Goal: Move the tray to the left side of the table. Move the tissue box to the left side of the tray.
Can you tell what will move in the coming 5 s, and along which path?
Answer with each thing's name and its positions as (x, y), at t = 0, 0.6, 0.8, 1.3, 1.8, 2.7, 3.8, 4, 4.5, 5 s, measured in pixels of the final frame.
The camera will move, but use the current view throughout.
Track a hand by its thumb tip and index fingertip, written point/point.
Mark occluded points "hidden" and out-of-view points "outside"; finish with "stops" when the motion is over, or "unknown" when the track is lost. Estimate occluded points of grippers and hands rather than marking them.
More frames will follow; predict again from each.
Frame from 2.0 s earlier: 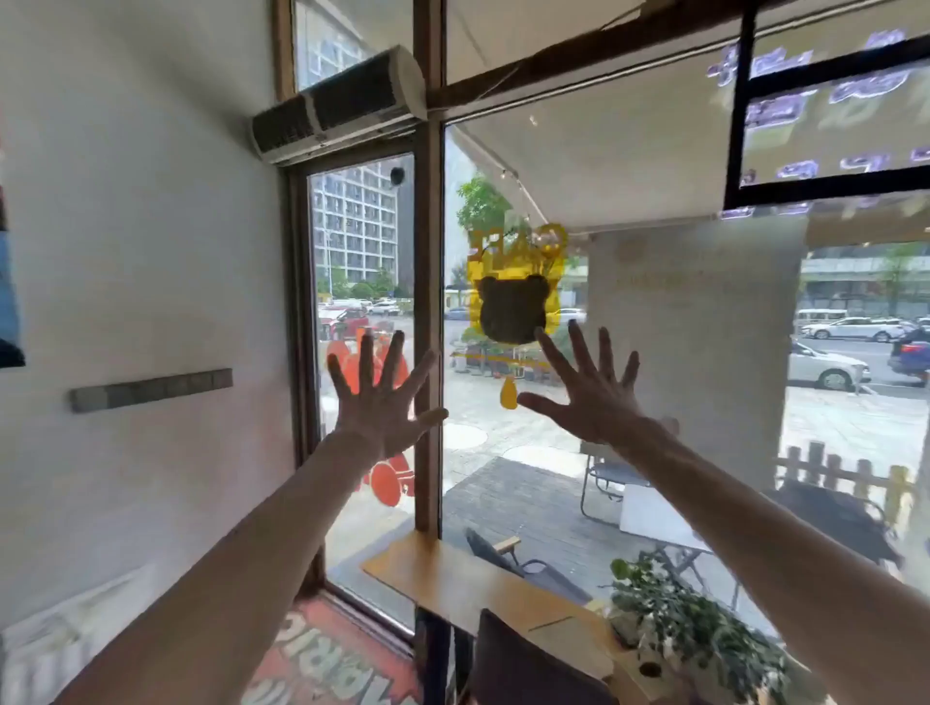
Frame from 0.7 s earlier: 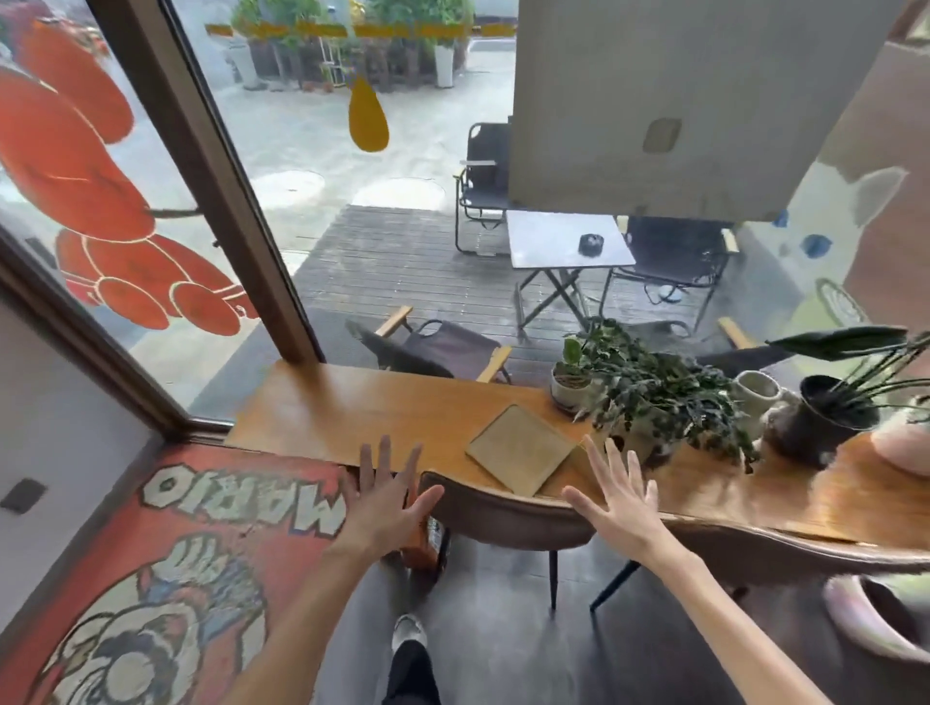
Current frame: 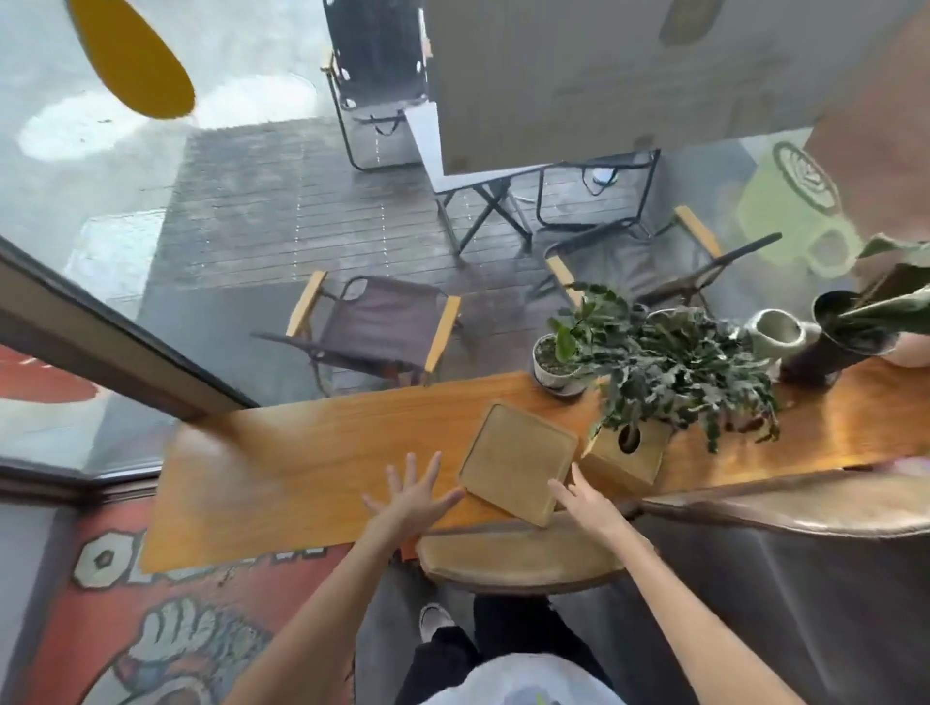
square wooden tray: (517, 461) (521, 458) (491, 466) (326, 498) (226, 470) (269, 472) (266, 463) (268, 459) stops
left hand: (467, 488)/(439, 454) (486, 458)/(462, 445) (452, 474)/(437, 462) (285, 540)/(264, 526) (182, 495)/(172, 491) (234, 523)/(231, 486) (232, 521)/(224, 480) (229, 518)/(223, 479) stops
right hand: (549, 477)/(575, 463) (548, 454)/(574, 467) (522, 450)/(540, 461) (358, 483)/(382, 462) (261, 457)/(294, 442) (288, 520)/(314, 472) (294, 506)/(321, 466) (297, 502)/(325, 466) (300, 498)/(322, 460) (302, 496)/(319, 460)

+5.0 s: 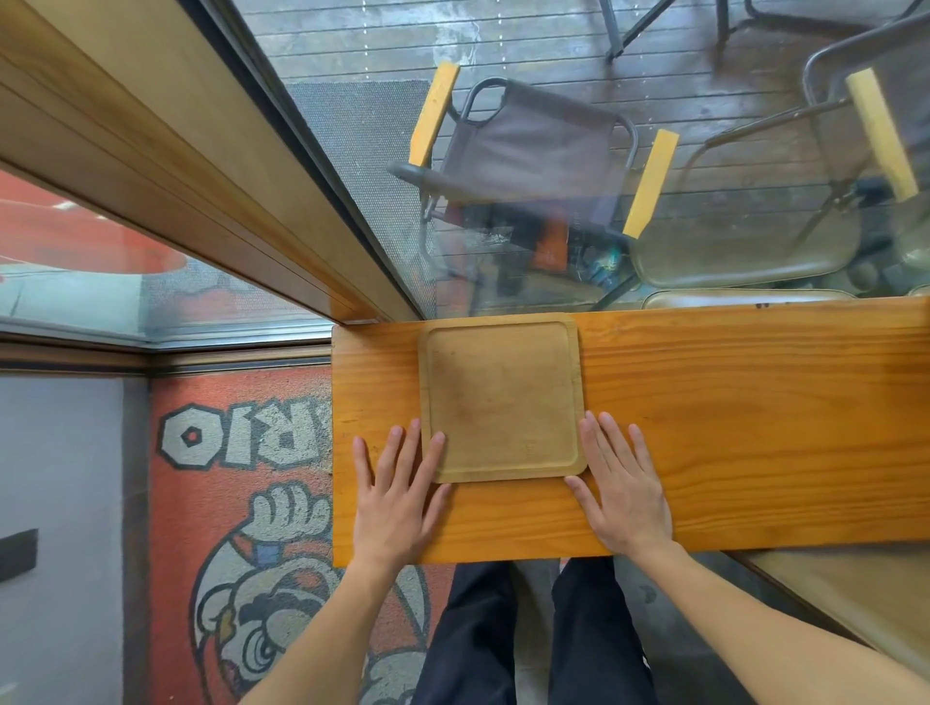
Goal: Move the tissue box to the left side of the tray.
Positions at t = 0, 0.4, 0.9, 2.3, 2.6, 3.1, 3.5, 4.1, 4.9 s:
wooden tissue box with oval hole: outside outside outside outside outside (929, 491) (773, 448) (328, 391) (359, 372)
left hand: (444, 481)/(430, 432) (442, 481)/(430, 430) (444, 485)/(434, 432) outside outside (926, 507)/(833, 479) (785, 472)/(718, 427) (283, 426)/(289, 394) (323, 366)/(340, 359)
right hand: (571, 472)/(590, 414) (572, 472)/(586, 415) (571, 474)/(584, 418) outside outside outside (818, 449)/(813, 417) (344, 384)/(383, 353) (572, 391)/(600, 360)

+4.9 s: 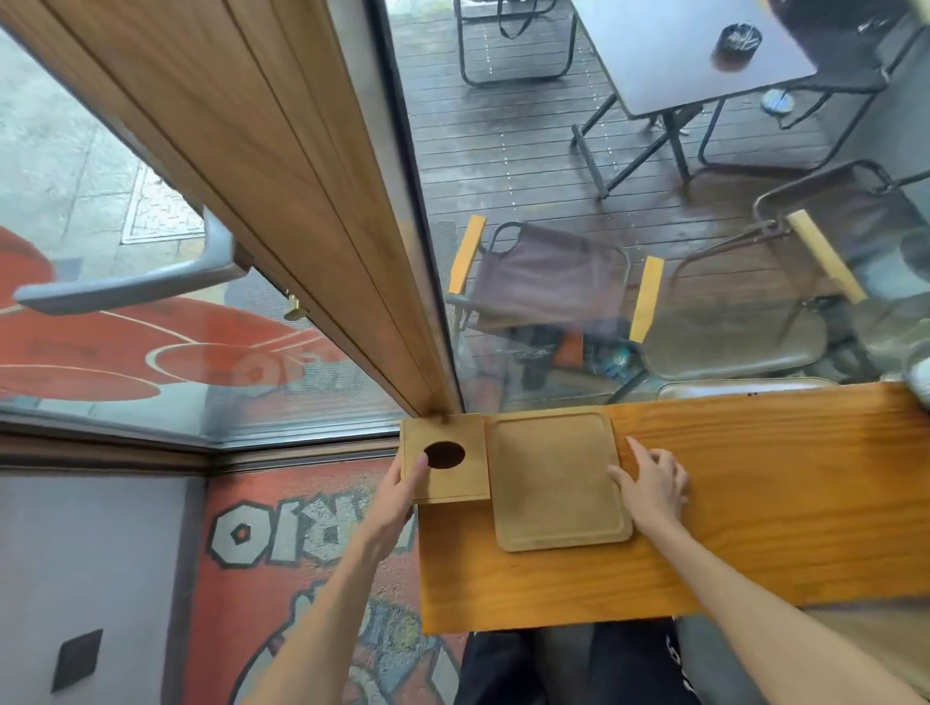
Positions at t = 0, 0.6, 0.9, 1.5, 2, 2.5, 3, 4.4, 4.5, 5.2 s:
left hand: (429, 453)/(429, 448) (433, 451)/(422, 449) (429, 450)/(414, 447) (433, 447)/(420, 443) (426, 446)/(415, 441) (427, 438)/(418, 432) (429, 444)/(418, 444) (430, 438)/(422, 434) (429, 440)/(422, 436) (435, 448)/(397, 432)

